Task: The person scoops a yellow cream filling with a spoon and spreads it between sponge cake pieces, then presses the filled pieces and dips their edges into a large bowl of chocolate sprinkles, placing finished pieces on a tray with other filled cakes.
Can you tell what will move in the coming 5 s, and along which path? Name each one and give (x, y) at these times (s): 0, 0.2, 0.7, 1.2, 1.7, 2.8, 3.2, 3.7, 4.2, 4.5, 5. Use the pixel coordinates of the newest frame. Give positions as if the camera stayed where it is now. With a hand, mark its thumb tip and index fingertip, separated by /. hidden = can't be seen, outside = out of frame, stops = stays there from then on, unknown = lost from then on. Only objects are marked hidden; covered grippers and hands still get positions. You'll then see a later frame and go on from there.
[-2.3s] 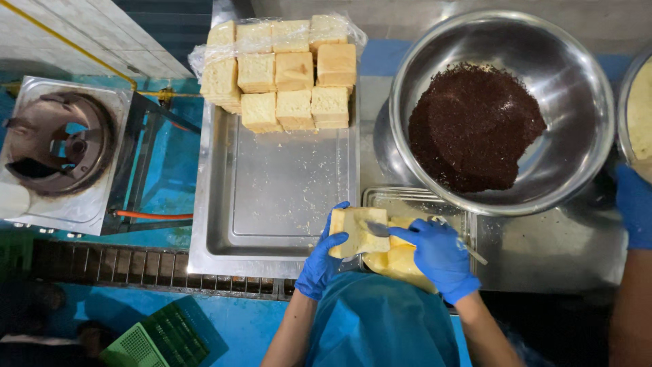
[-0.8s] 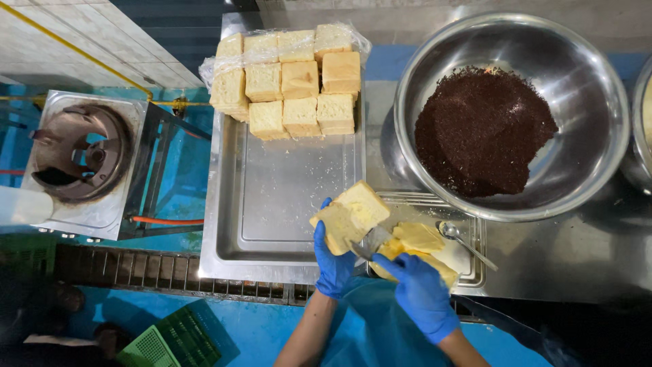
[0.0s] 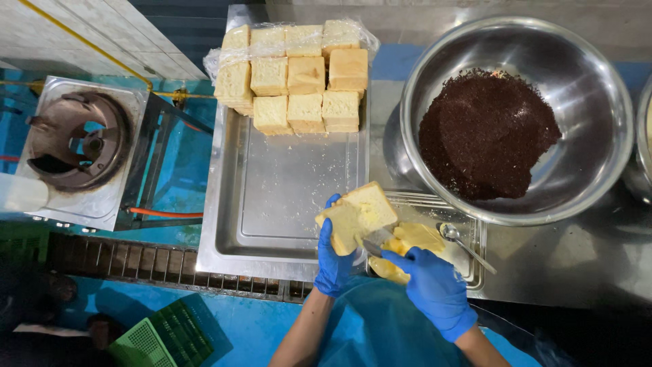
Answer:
split sponge cake piece: (357, 216) (363, 215) (359, 215) (361, 218) (370, 217) (363, 218) (374, 217) (433, 209) (516, 235) (542, 235) (538, 230)
metal spoon: (373, 248) (365, 224) (372, 244) (369, 230) (357, 239) (382, 217) (364, 232) (421, 258) (415, 252) (412, 249) (406, 243)
left hand: (327, 220)/(338, 198) (330, 222)/(339, 198) (329, 220)/(336, 199) (331, 220)/(343, 198) (332, 217)/(349, 196) (333, 217)/(346, 199) (336, 214)/(353, 195) (359, 185)/(398, 172) (433, 195)/(470, 193) (470, 187)/(505, 188) (463, 196)/(496, 193)
right hand: (410, 266)/(382, 244) (406, 261)/(378, 237) (410, 263)/(382, 240) (405, 260)/(376, 240) (408, 266)/(375, 246) (419, 257)/(392, 230) (412, 263)/(380, 240) (447, 293)/(434, 272) (427, 270)/(426, 260) (445, 235)/(445, 221) (470, 225)/(470, 201)

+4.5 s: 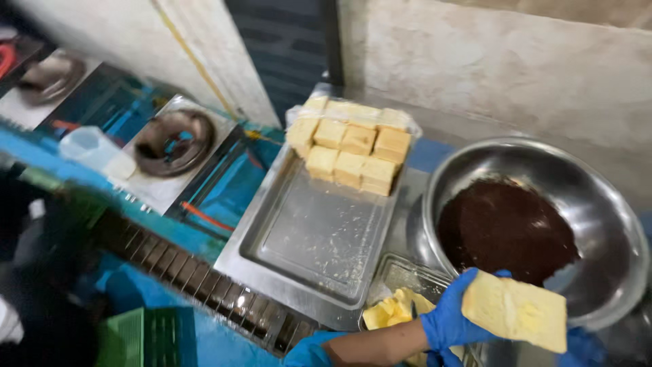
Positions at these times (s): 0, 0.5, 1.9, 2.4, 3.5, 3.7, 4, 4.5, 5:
split sponge cake piece: (514, 311) (516, 301) (488, 237) stops
split sponge cake piece: (321, 161) (321, 161) (311, 169) (361, 258) (369, 280) (353, 270) (332, 263) (339, 264) (355, 262)
metal spoon: (405, 315) (401, 307) (431, 311) (399, 246) (417, 266) (424, 274) (438, 305) (400, 309) (368, 278)
left hand: (473, 270)/(505, 279) (464, 275)/(496, 283) (324, 187)/(306, 171) (362, 300)/(356, 245) (357, 277)/(368, 259) (338, 269)/(349, 254) (315, 263)/(325, 249) (322, 261)/(332, 250) (347, 266)/(348, 248)
right hand: (442, 315)/(446, 302) (468, 310)/(474, 288) (426, 322)/(428, 307) (376, 284)/(393, 264) (392, 291)/(403, 284) (420, 309)/(420, 294) (445, 328)/(442, 315) (428, 332)/(417, 317) (394, 312)/(380, 289)

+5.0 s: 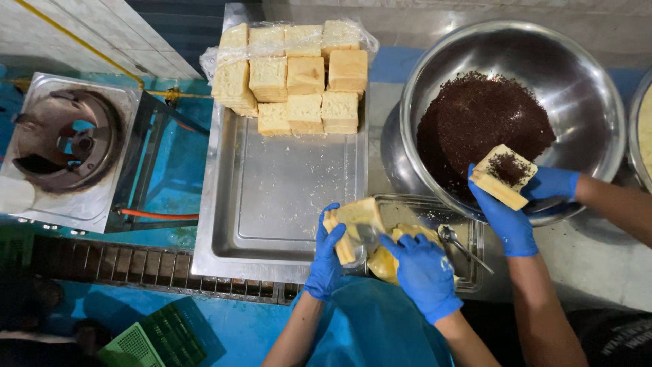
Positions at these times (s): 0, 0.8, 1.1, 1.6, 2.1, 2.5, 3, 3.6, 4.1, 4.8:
split sponge cake piece: (352, 226) (355, 233) (342, 227) (345, 231) (347, 226) (342, 224) (338, 225) (344, 229) (341, 232) (348, 227)
metal spoon: (368, 233) (372, 241) (415, 236) (408, 241) (347, 247) (345, 249) (356, 256) (368, 229) (350, 265) (347, 250)
left hand: (342, 228)/(336, 207) (347, 232)/(342, 212) (329, 225)/(325, 208) (330, 228)/(327, 211) (316, 224)/(329, 206) (310, 224)/(324, 203) (309, 226)/(322, 205) (323, 225)/(330, 209) (306, 226)/(327, 203) (312, 220)/(331, 198)
right hand: (404, 259)/(384, 241) (405, 260)/(388, 245) (447, 262)/(431, 250) (439, 252)/(428, 248) (385, 274)/(362, 251) (387, 272)/(360, 252) (393, 275)/(365, 255) (405, 263)/(385, 237) (394, 282)/(364, 263) (389, 279)/(363, 252)

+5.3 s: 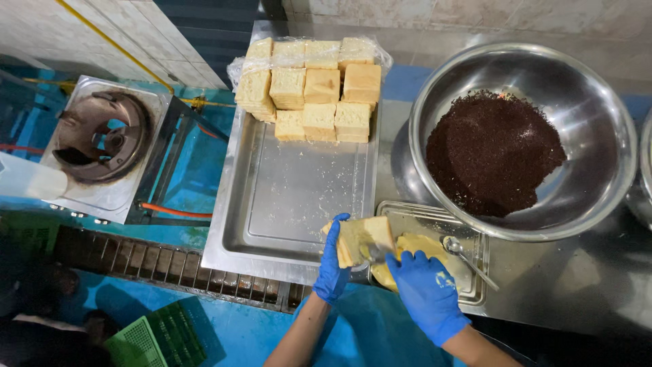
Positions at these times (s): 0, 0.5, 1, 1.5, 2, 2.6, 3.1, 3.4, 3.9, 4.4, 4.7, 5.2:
split sponge cake piece: (360, 240) (370, 253) (367, 238) (398, 235) (398, 238) (381, 241) (382, 236) (394, 238) (402, 234) (394, 232) (450, 228) (562, 251)
metal spoon: (375, 252) (386, 271) (372, 268) (373, 239) (364, 241) (393, 241) (391, 252) (374, 240) (369, 249) (372, 254) (402, 267) (388, 252)
left hand: (335, 225)/(346, 215) (342, 231)/(355, 223) (329, 225)/(348, 211) (332, 216)/(352, 204) (336, 217)/(355, 206) (340, 216)/(353, 207) (338, 219)/(353, 208) (341, 220)/(361, 208) (331, 212)/(357, 197) (329, 209)/(351, 196) (367, 197)/(390, 192) (458, 209)/(475, 207)
right hand: (408, 277)/(395, 256) (413, 283)/(407, 270) (410, 289)/(384, 264) (399, 275)/(379, 252) (400, 276)/(380, 249) (425, 277)/(412, 250) (426, 282)/(409, 256) (406, 271)/(388, 249) (399, 275)/(381, 257) (407, 285)/(388, 261) (427, 295)/(414, 276) (472, 242)/(459, 221)

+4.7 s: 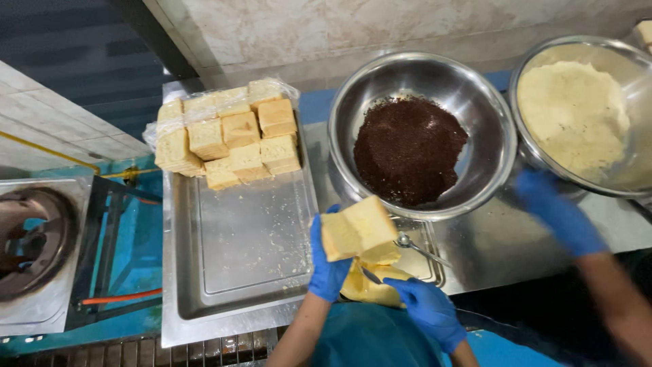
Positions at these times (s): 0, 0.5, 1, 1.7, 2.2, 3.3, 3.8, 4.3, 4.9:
split sponge cake piece: (358, 229) (445, 222) (466, 201) (417, 162) stops
split sponge cake piece: (247, 160) (247, 160) (247, 160) (253, 161) (248, 197) (322, 266) (296, 266) (286, 274) (289, 269)
metal spoon: (371, 276) (354, 267) (367, 268) (378, 262) (388, 243) (367, 230) (353, 252) (356, 256) (360, 260)
left hand: (316, 221)/(336, 209) (399, 206)/(413, 199) (452, 200)/(436, 183) (278, 168)/(249, 147) (269, 207)/(237, 191) (308, 270)/(323, 252) (292, 273)/(280, 254) (278, 280)/(268, 258) (279, 276)/(273, 252)
right hand: (401, 295)/(384, 282) (422, 231)/(407, 216) (451, 215)/(466, 189) (395, 268)/(389, 255) (458, 186)/(443, 173) (459, 163)/(448, 146) (413, 205)/(404, 198) (435, 177)/(420, 165) (390, 267)/(376, 263)

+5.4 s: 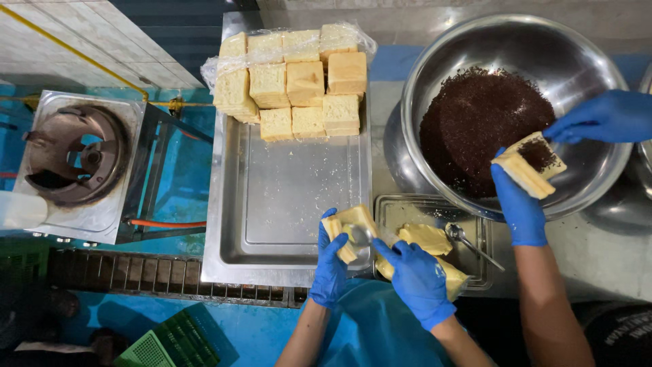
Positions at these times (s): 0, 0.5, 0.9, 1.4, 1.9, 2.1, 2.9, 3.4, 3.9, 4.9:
split sponge cake piece: (349, 231) (357, 236) (356, 239) (352, 242) (335, 237) (337, 239) (344, 232) (349, 236) (351, 238) (355, 235)
metal spoon: (360, 234) (370, 240) (367, 241) (368, 255) (364, 256) (362, 257) (354, 259) (361, 250) (359, 242) (369, 242)
left hand: (346, 237)/(335, 211) (356, 243)/(346, 214) (355, 246)/(347, 217) (349, 246)/(342, 218) (323, 243)/(316, 213) (325, 245)/(317, 215) (321, 230)/(328, 215) (322, 233)/(333, 219) (325, 236)/(336, 221) (339, 230)/(337, 219)
right hand: (400, 263)/(377, 241) (406, 267)/(388, 246) (402, 265)/(385, 247) (402, 278)/(383, 261) (458, 247)/(446, 238) (451, 247)/(439, 242) (396, 286)/(368, 259) (401, 281)/(373, 256) (402, 283)/(375, 260) (408, 270)/(390, 245)

